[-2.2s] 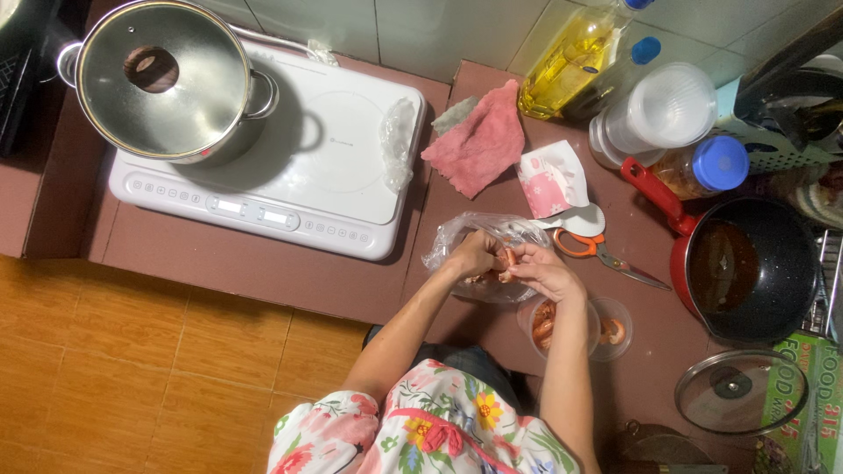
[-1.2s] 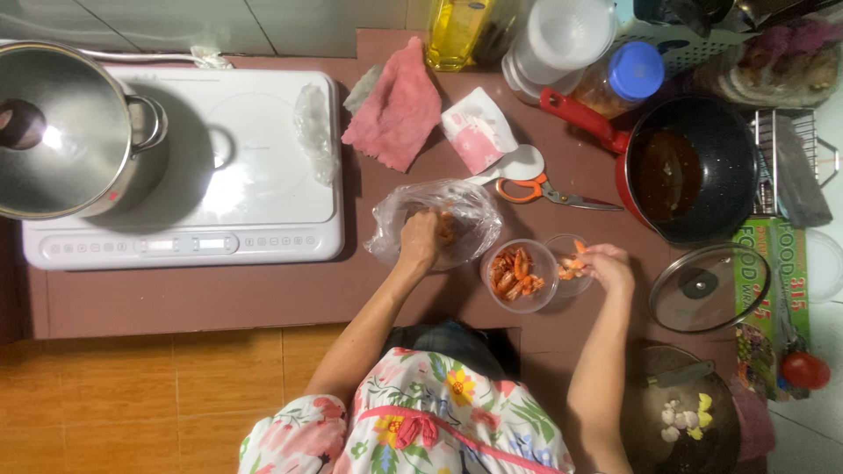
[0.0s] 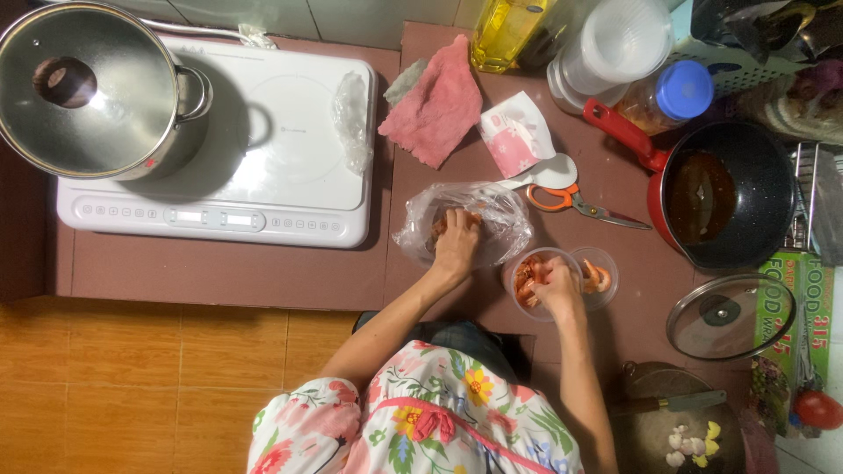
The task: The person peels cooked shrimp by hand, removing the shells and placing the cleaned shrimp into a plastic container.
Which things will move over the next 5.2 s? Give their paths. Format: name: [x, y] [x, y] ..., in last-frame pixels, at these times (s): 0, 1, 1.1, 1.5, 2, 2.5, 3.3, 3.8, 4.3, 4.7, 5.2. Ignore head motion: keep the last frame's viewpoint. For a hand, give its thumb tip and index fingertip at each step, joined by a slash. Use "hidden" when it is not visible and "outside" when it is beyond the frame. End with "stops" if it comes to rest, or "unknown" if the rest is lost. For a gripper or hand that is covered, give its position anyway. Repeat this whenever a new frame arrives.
cooked orange shrimp: [541, 273] [494, 234] [489, 234] [480, 230] [487, 235] [488, 237] [483, 250] [483, 243] [488, 242] [482, 245] [484, 249]
left hand: [467, 242]/[472, 220] [502, 243]/[500, 230] [485, 239]/[487, 219] [471, 226]/[468, 213] [475, 239]/[476, 233] [472, 237]/[464, 234] [482, 248]/[481, 244] [471, 244]/[468, 233] [478, 243]/[483, 244] [488, 247]/[482, 250] [484, 252]/[481, 250]
right hand: [532, 286]/[545, 270] [501, 257]/[501, 240] [493, 245]/[495, 223] [487, 237]/[489, 225] [490, 243]/[483, 233] [503, 236]/[500, 228] [494, 254]/[492, 240] [495, 246]/[494, 240] [498, 248]/[497, 234] [497, 248]/[492, 234] [496, 250]/[491, 238]

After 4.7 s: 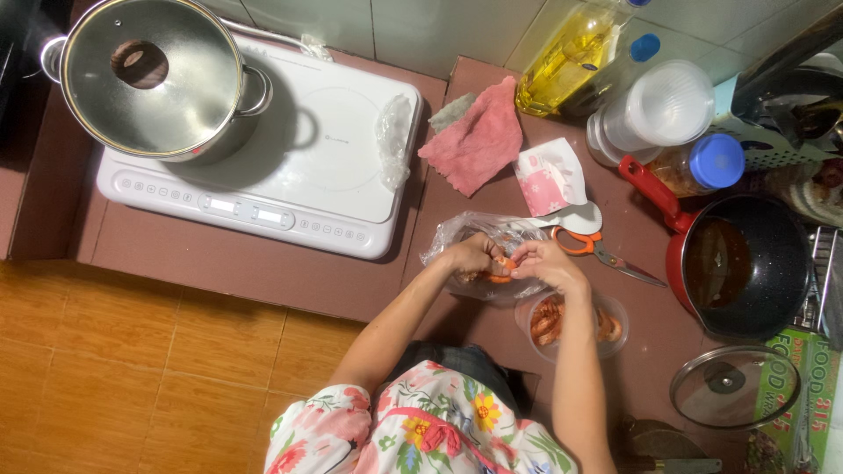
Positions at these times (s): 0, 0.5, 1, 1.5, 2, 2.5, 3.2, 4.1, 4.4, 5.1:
cooked orange shrimp: [503, 270] [504, 274] [501, 277] [502, 271] [496, 265] [493, 257] [509, 252] [504, 247] stops
left hand: [509, 273]/[502, 275] [503, 277]/[501, 275] [503, 278]/[504, 278] [503, 272]/[508, 273] [495, 269]/[503, 266] [491, 255]/[488, 252] [496, 258]/[488, 255] [482, 252]/[481, 246] [497, 255]/[499, 253] [491, 257]/[499, 252]
right hand: [517, 274]/[514, 261] [515, 277]/[512, 265] [513, 274]/[511, 264] [516, 269]/[516, 257] [509, 266]/[509, 256] [495, 271]/[499, 245] [504, 262]/[498, 257] [510, 261]/[511, 252] [500, 260]/[502, 255] [506, 263]/[503, 254]

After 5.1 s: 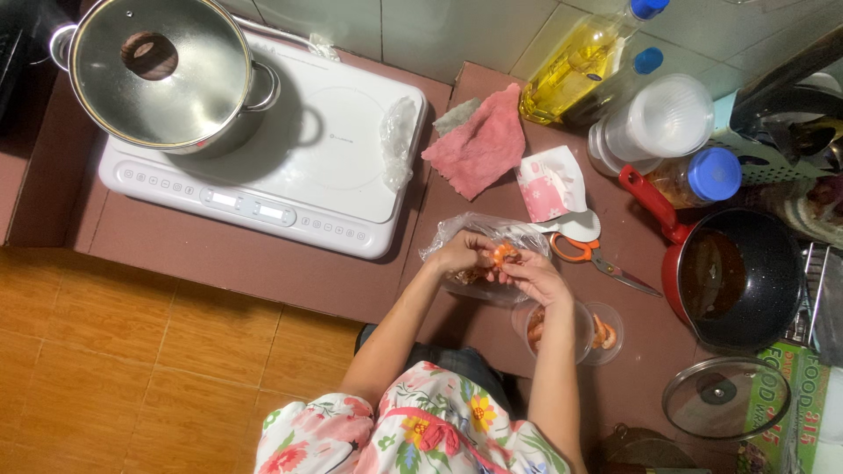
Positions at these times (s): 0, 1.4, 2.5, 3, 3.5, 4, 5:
cooked orange shrimp: [503, 254] [497, 256] [507, 264] [504, 260] [503, 260] [505, 257] [524, 255]
left hand: [492, 260]/[499, 256] [494, 261]/[492, 254] [482, 263]/[481, 255] [493, 266]/[492, 259] [491, 266]/[492, 263] [490, 265]/[488, 258] [485, 255]/[486, 247]

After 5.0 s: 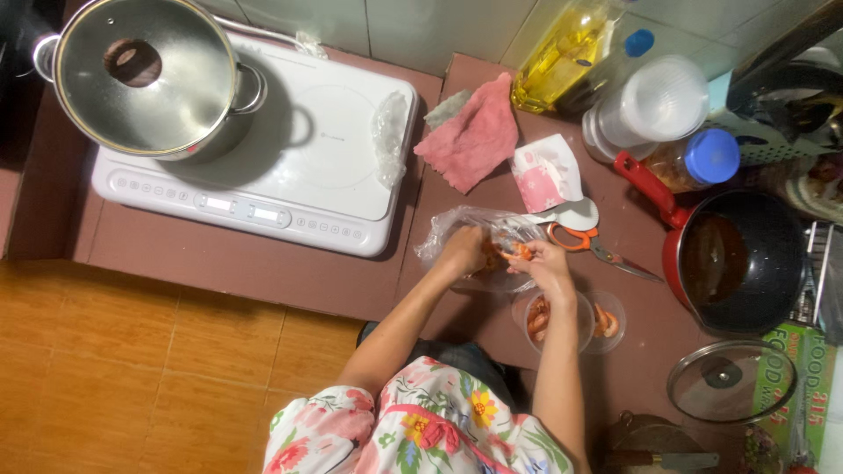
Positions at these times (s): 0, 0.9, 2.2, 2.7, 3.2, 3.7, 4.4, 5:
cooked orange shrimp: [522, 250] [589, 268] hidden hidden hidden hidden hidden hidden
cooked orange shrimp: hidden hidden [572, 322] [510, 260] [505, 258] [496, 269] [500, 255] [498, 264]
left hand: [482, 252]/[482, 244] [476, 257]/[472, 248] [489, 255]/[493, 251] [507, 267]/[509, 260] [492, 250]/[484, 257] [487, 253]/[488, 254] [491, 264]/[492, 249] [495, 261]/[500, 256]
right hand: [512, 261]/[515, 251] [577, 271]/[585, 266] [585, 323]/[587, 319] [520, 268]/[523, 250] [512, 256]/[514, 248] [504, 265]/[504, 256] [511, 261]/[515, 250] [511, 268]/[514, 256]

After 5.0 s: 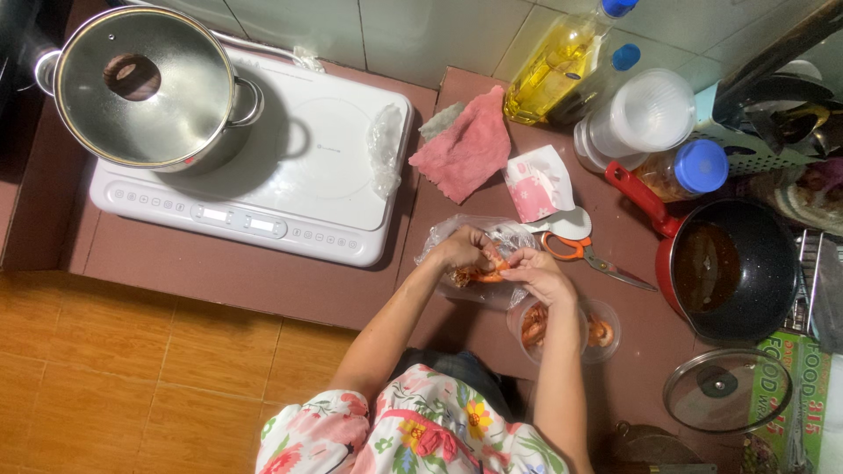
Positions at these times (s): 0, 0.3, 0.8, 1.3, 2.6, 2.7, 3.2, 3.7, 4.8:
left hand: [492, 265]/[496, 260] [492, 273]/[490, 267] [480, 261]/[472, 257] [490, 269]/[486, 260] [492, 255]/[496, 256] [490, 264]/[493, 261] [489, 254]/[495, 262] [495, 266]/[495, 256] [494, 269]/[491, 268]

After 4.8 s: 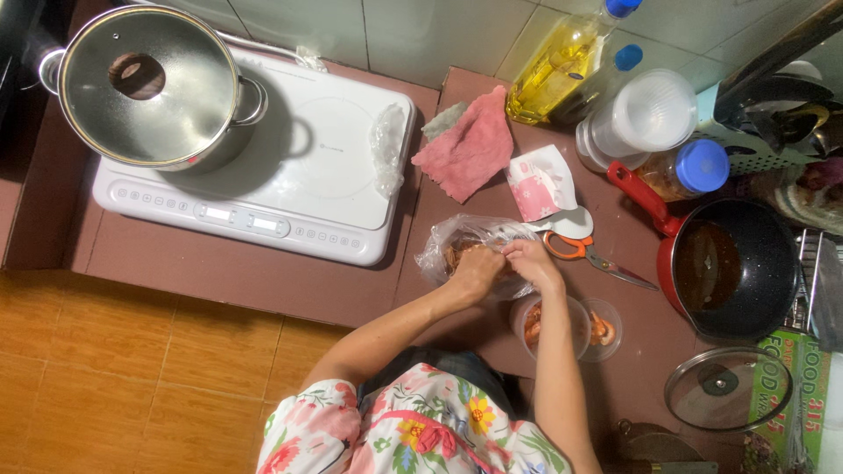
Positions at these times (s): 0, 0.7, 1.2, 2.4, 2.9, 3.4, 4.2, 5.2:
cooked orange shrimp: [506, 261] [502, 259] [503, 266] [498, 261] [497, 259] [496, 267] stops
left hand: [495, 268]/[492, 268] [488, 268]/[489, 258] [491, 279]/[498, 277] [481, 251]/[473, 244] [494, 269]/[486, 248] [492, 269]/[482, 250] [483, 274]/[483, 265] [488, 279]/[478, 269]
right hand: [513, 265]/[502, 255] [507, 264]/[498, 255] [508, 264]/[502, 254] [502, 270]/[506, 253] [499, 264]/[499, 256] [500, 262]/[498, 259] [496, 270]/[491, 263] [495, 273]/[484, 263]

